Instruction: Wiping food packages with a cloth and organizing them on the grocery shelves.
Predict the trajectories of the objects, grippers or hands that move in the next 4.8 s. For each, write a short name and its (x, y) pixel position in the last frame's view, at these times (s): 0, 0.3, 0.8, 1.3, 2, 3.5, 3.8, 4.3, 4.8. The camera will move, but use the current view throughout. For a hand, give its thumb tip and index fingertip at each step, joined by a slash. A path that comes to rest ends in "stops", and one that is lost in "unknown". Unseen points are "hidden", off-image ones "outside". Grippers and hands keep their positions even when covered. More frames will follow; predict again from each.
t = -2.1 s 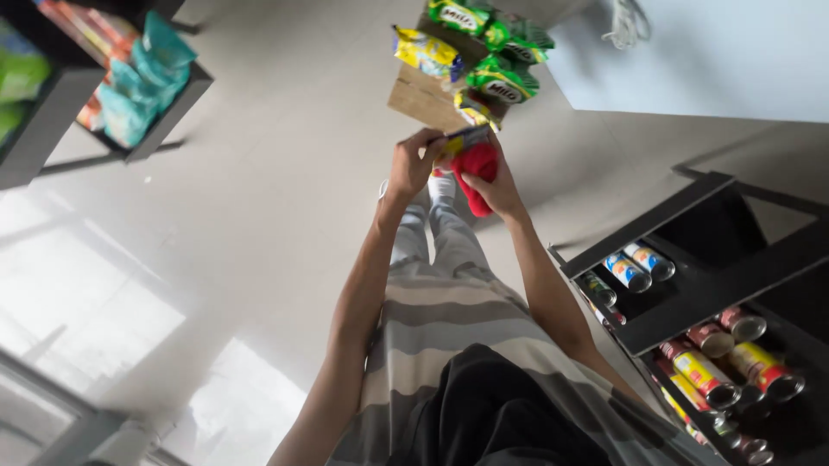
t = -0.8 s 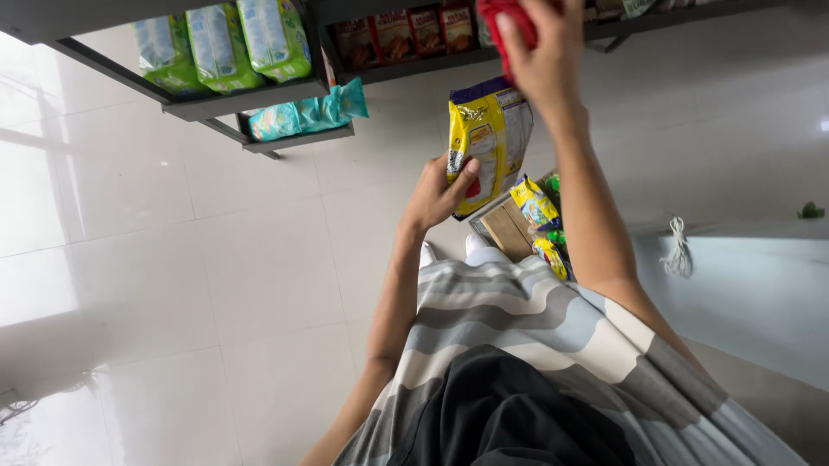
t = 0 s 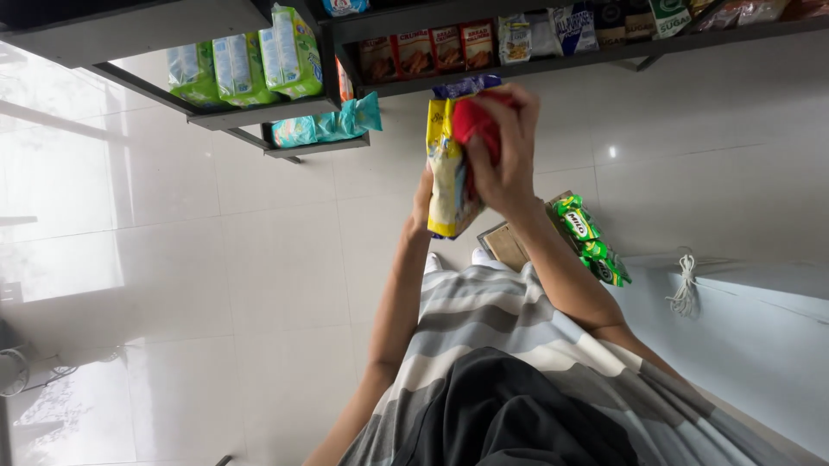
red cloth: (475, 126) (453, 190) (490, 151) (496, 150) outside outside outside (515, 125) (516, 268)
yellow and blue Birch Tree pouch: (451, 158) (429, 150) (392, 162) (356, 184) outside outside outside outside outside
left hand: (421, 158)/(462, 156) (397, 160)/(441, 136) (384, 144)/(411, 136) (431, 154)/(418, 130) outside outside outside (474, 96)/(472, 72) (452, 236)/(454, 222)
right hand: (466, 138)/(473, 103) (447, 199)/(453, 165) (483, 155)/(492, 116) (457, 154)/(490, 117) outside outside outside (497, 122)/(518, 101) (510, 256)/(530, 256)

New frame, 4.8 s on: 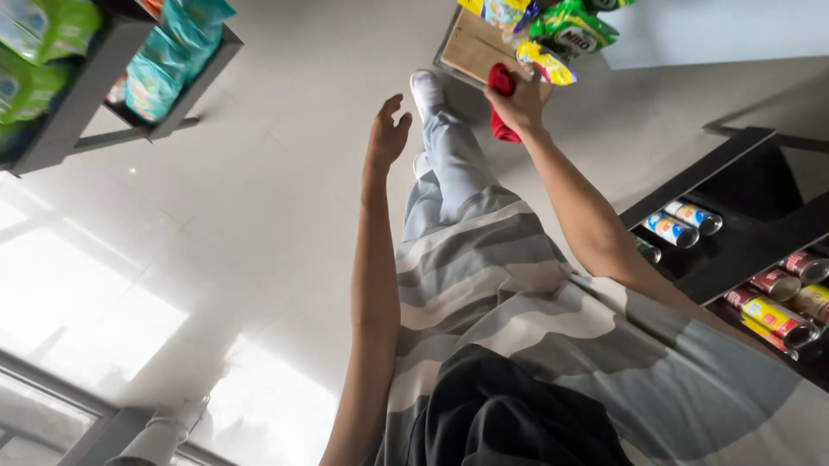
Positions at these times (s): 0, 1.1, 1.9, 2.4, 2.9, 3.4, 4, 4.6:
red cloth: (501, 98) (506, 139) (390, 70) (413, 213) (466, 156) outside outside outside
yellow and red Birch Tree pouch: (545, 62) (469, 47) (400, 105) (309, 89) (287, 89) outside outside outside
left hand: (408, 115)/(398, 95) (470, 143)/(438, 97) (399, 191)/(363, 132) (346, 160)/(353, 126) (267, 159)/(281, 129) outside outside outside
right hand: (487, 89)/(509, 72) (483, 163)/(507, 114) (381, 77)/(391, 41) (413, 217)/(406, 155) (436, 170)/(416, 51) outside outside outside

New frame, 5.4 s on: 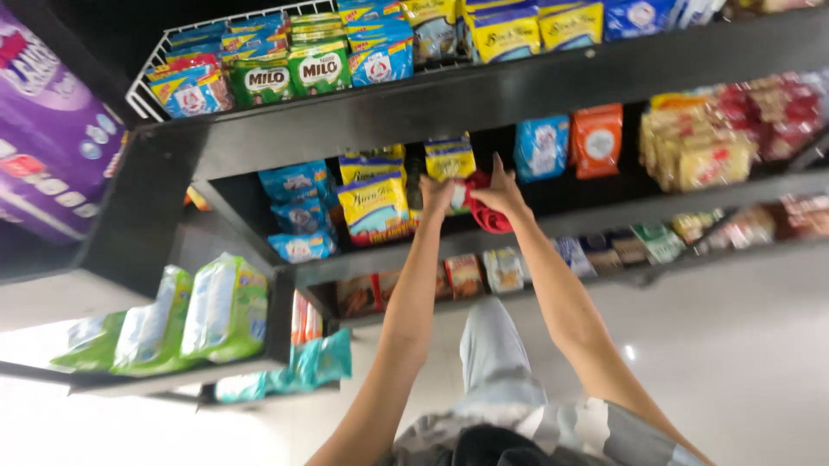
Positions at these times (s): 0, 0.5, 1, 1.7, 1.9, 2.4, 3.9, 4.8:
red cloth: (486, 205) (526, 351) outside outside outside outside outside outside
left hand: (457, 173)/(427, 172) (472, 306)/(450, 267) outside outside outside outside outside outside/(392, 443)
right hand: (472, 194)/(501, 150) (503, 332)/(530, 282) outside outside outside outside outside outside

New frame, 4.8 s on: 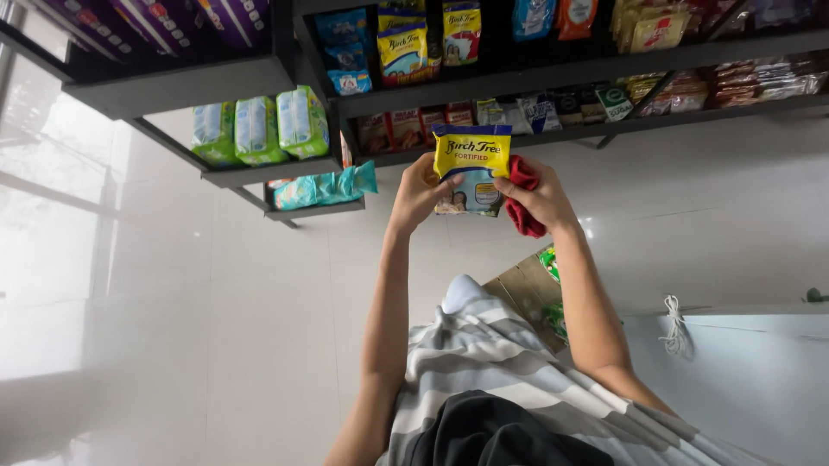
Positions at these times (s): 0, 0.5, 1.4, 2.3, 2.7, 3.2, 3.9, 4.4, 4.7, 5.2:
red cloth: (522, 197) (507, 102) (490, 62) (525, 240) (559, 349) (595, 386) (587, 330) (619, 254) (507, 279) (465, 308)
yellow and blue Birch Tree pouch: (470, 170) (479, 76) (469, 46) stops
green Milo pouch: (557, 321) (557, 321) (557, 321) (557, 321) (557, 321) (557, 321) (566, 320) (541, 268) (509, 259) (432, 273)
left hand: (462, 177)/(451, 157) (469, 88)/(463, 83) (467, 57)/(453, 50) (497, 209)/(485, 191) (541, 301)/(533, 281) (552, 349)/(548, 330) (537, 337)/(525, 305) (566, 304)/(521, 257) (524, 306)/(480, 257) (434, 318)/(384, 275)
right hand: (495, 183)/(497, 171) (497, 80)/(508, 73) (483, 55)/(494, 38) (518, 220)/(525, 225) (560, 326)/(565, 332) (595, 370)/(612, 369) (589, 330)/(584, 321) (596, 275)/(616, 219) (512, 290)/(503, 260) (460, 305)/(453, 282)

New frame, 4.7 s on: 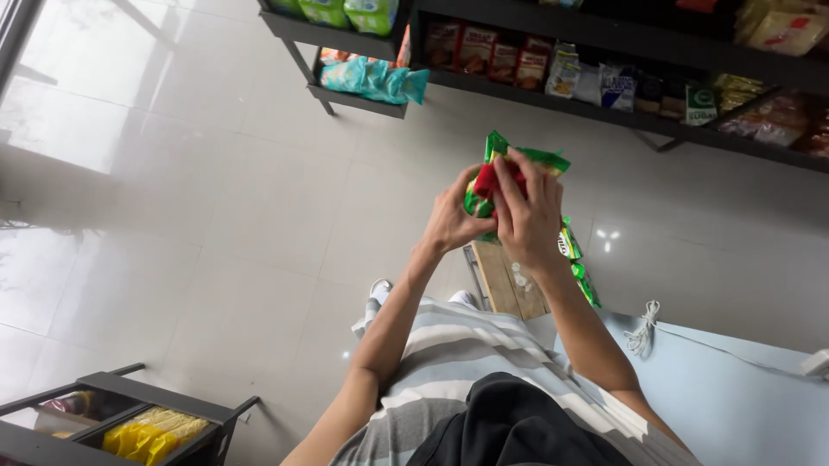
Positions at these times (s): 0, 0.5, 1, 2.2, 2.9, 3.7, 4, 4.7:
red cloth: (495, 180) (449, 195) (379, 235) (406, 251) (472, 278) (558, 115) (565, 107) (598, 51)
green Milo pouch: (508, 179) (439, 161) (377, 159) (410, 196) (429, 177) (504, 73) (559, 52) (628, 6)
left hand: (500, 216)/(481, 162) (419, 195)/(391, 141) (317, 172)/(353, 158) (374, 215)/(369, 184) (399, 192)/(410, 178) (480, 57)/(482, 48) (545, 45)/(535, 19) outside
right hand: (495, 192)/(499, 159) (445, 190)/(448, 168) (377, 226)/(392, 186) (398, 264)/(391, 243) (470, 268)/(473, 253) (555, 105)/(560, 69) (554, 76)/(597, 61) (598, 30)/(640, 28)

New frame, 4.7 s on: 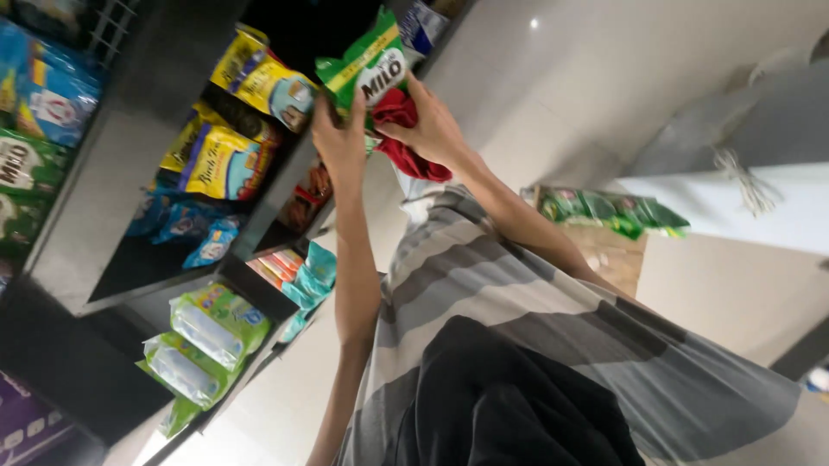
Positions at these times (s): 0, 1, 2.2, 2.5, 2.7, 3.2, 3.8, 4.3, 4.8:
red cloth: (407, 136) (457, 121) (304, 50) (302, 29) (304, 28) (309, 25) (447, 177) (563, 237) (668, 338)
green Milo pouch: (368, 78) (445, 37) outside outside outside outside (315, 65) stops
left hand: (359, 92)/(343, 86) (429, 61)/(417, 41) outside outside outside outside (399, 97)/(356, 93) (539, 225)/(511, 213) (568, 215)/(571, 195)
right hand: (381, 130)/(402, 67) (441, 103)/(490, 52) (261, 22)/outside (255, 3)/outside (249, 0)/outside outside (396, 145)/(405, 81) (551, 237)/(577, 197) (665, 337)/(689, 313)

